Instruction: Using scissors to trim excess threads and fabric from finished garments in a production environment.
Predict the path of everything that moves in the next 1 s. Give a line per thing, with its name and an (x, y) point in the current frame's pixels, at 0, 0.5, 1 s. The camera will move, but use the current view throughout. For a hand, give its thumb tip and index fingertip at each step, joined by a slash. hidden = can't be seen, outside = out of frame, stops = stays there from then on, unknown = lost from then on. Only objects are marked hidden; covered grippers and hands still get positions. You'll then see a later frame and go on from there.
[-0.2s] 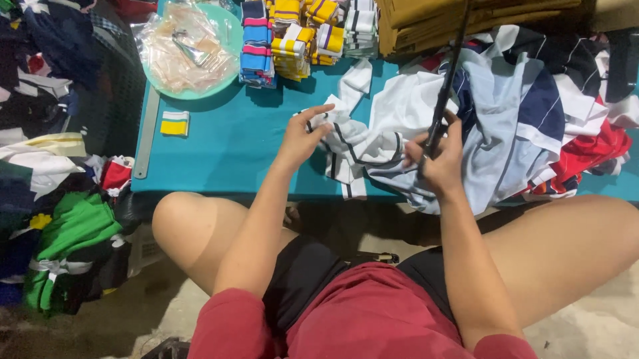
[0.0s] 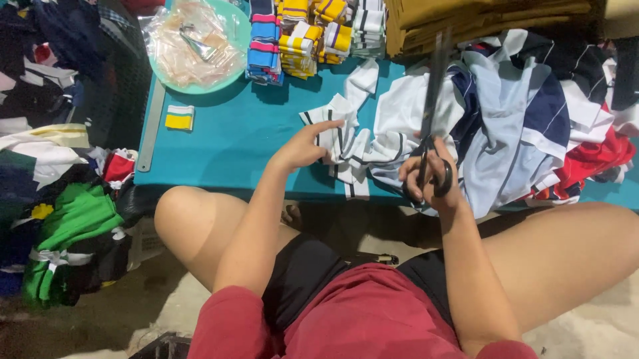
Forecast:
large black scissors: (430, 125) (374, 171) (373, 178)
white fabric strip with black stripes: (339, 135) (330, 135) (325, 136)
left hand: (323, 152)/(343, 120) (316, 108)/(316, 85) (310, 111)/(308, 80)
right hand: (431, 149)/(418, 130) (389, 202)/(369, 177) (408, 212)/(378, 195)

